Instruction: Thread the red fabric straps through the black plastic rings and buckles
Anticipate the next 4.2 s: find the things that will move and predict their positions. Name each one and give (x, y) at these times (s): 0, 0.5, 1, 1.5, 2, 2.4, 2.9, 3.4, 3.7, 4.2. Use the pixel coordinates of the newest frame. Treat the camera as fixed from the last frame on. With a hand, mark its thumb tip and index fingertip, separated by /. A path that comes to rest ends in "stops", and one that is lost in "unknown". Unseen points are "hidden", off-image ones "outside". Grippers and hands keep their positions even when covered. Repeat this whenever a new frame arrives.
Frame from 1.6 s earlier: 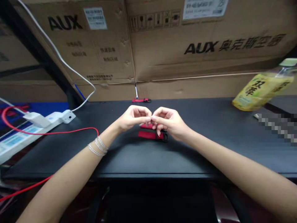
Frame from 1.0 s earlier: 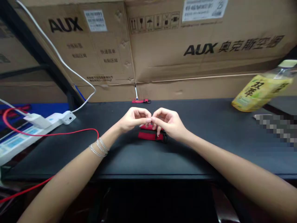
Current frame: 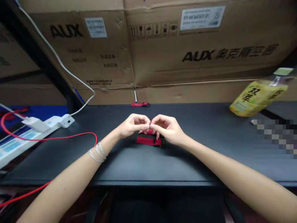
left hand: (152, 127)/(148, 128) (146, 123)/(147, 121) (150, 130)/(149, 123) (151, 131)/(150, 123) (152, 135)/(151, 124) (150, 148)/(153, 126) (152, 144)/(153, 128) (152, 139)/(151, 131) (153, 139)/(149, 132) (151, 135)/(147, 131)
right hand: (151, 126)/(152, 127) (164, 120)/(168, 127) (158, 116)/(165, 126) (153, 123)/(157, 127) (155, 126)/(156, 127) (156, 131)/(155, 122) (159, 126)/(155, 124) (155, 125)/(154, 127) (157, 130)/(157, 125) (159, 131)/(158, 124)

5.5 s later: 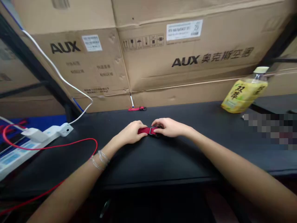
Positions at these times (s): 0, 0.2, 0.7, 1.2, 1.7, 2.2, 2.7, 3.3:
left hand: (147, 134)/(149, 130) (148, 134)/(149, 131) (148, 135)/(150, 129) (148, 136)/(149, 128) (148, 130)/(150, 130) (151, 136)/(149, 132) (147, 133)/(146, 133) (148, 133)/(146, 137)
right hand: (154, 132)/(152, 128) (153, 139)/(152, 129) (156, 133)/(154, 128) (155, 134)/(153, 127) (153, 135)/(151, 126) (154, 131)/(151, 124) (151, 131)/(148, 127) (153, 134)/(149, 128)

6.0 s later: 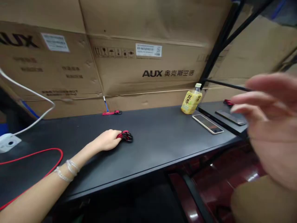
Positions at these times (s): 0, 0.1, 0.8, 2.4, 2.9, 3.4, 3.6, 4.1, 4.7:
left hand: (120, 138)/(119, 142) (120, 139)/(119, 142) (120, 139)/(119, 142) (121, 140)/(120, 142) (121, 140)/(120, 142) (122, 140)/(120, 142) (121, 140)/(120, 142) (122, 140)/(120, 142) (120, 157)/(123, 143)

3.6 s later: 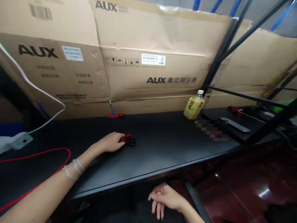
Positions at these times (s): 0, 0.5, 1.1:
left hand: (125, 142)/(124, 144) (126, 142)/(124, 144) (124, 158)/(127, 145)
right hand: (151, 196)/(149, 201) (151, 195)/(149, 201) (165, 220)/(160, 220)

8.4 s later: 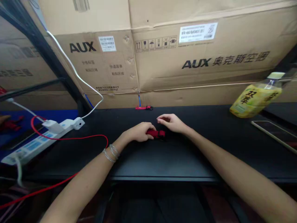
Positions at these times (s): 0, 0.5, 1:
bunch of red straps with black buckles: (155, 134) (153, 125) (153, 123)
left hand: (152, 139)/(156, 133) (151, 126)/(153, 125) (148, 125)/(149, 124)
right hand: (157, 121)/(156, 122) (154, 133)/(154, 121) (158, 125)/(158, 118)

